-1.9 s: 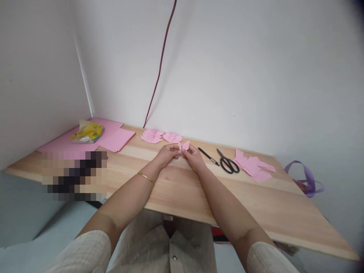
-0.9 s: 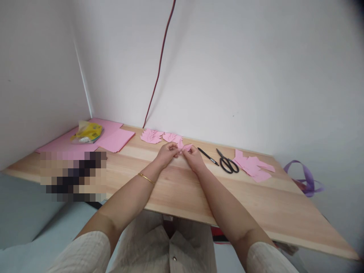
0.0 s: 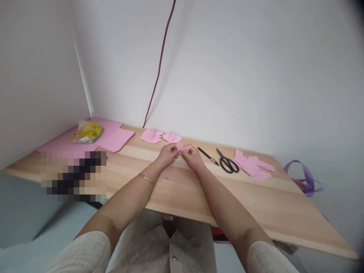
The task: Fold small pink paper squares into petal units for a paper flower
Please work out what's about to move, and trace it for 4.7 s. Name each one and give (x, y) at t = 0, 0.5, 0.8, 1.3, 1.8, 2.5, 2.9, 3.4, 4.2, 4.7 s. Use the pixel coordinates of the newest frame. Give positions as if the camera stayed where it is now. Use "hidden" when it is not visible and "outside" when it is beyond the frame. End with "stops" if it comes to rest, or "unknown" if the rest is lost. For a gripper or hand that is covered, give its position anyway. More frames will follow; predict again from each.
small folded pink paper piece: (180, 146) (181, 149) (181, 149) (182, 147) (181, 146) (184, 147) (185, 153) (183, 152) (181, 146) (180, 146)

